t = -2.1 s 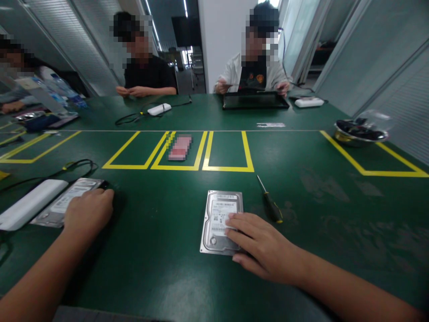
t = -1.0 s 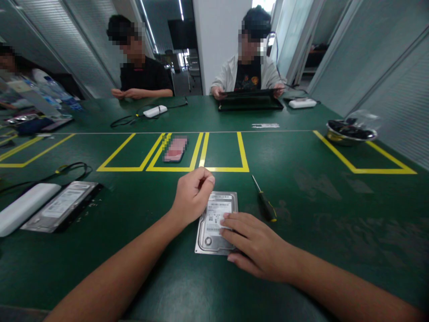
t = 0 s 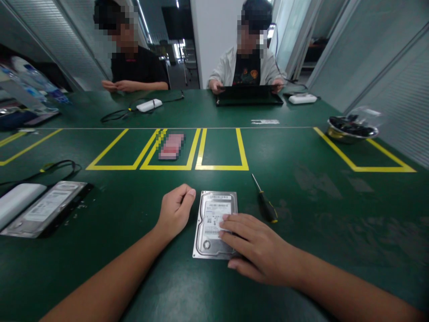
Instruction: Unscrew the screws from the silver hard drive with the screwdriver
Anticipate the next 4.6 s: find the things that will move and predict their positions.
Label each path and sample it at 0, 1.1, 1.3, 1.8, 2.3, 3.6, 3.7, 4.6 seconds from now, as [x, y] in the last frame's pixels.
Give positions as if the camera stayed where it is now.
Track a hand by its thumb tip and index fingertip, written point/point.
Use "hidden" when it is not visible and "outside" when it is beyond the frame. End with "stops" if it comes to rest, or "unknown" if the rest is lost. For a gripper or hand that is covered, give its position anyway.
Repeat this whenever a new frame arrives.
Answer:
left hand: [193, 191]/[191, 204] [203, 200]/[201, 206] [201, 197]/[199, 202] [196, 194]/[197, 199] [198, 195]/[200, 199] [237, 194]/[236, 195] stops

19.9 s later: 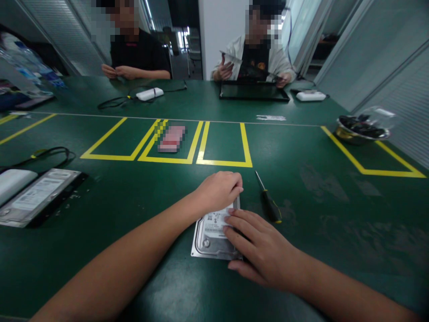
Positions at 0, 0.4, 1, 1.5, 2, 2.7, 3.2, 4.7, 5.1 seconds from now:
right hand: [231, 269]/[222, 233] [231, 268]/[222, 233] [231, 268]/[222, 233] [231, 269]/[222, 233] [231, 268]/[223, 233] [231, 267]/[222, 233] [232, 268]/[222, 233] [268, 210]/[264, 204] [256, 209]/[258, 196]

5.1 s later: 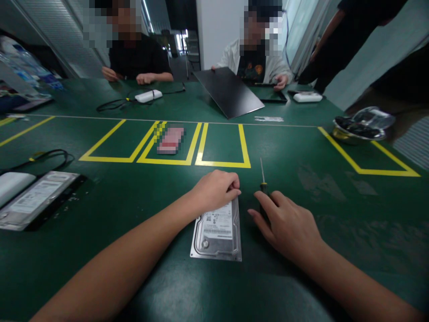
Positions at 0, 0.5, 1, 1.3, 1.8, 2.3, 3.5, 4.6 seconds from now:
black and yellow screwdriver: [265, 191] [268, 184] [265, 186] [267, 186] [276, 157] [259, 162] [255, 164] [252, 169]
left hand: [239, 191]/[237, 191] [253, 227]/[244, 221] [260, 243]/[248, 241] stops
right hand: [254, 209]/[256, 197] [259, 204]/[258, 183] [267, 205]/[256, 187] [262, 202]/[258, 180] [272, 154]/[281, 130] [258, 161]/[260, 144] [253, 162]/[255, 146] [254, 164]/[256, 154]

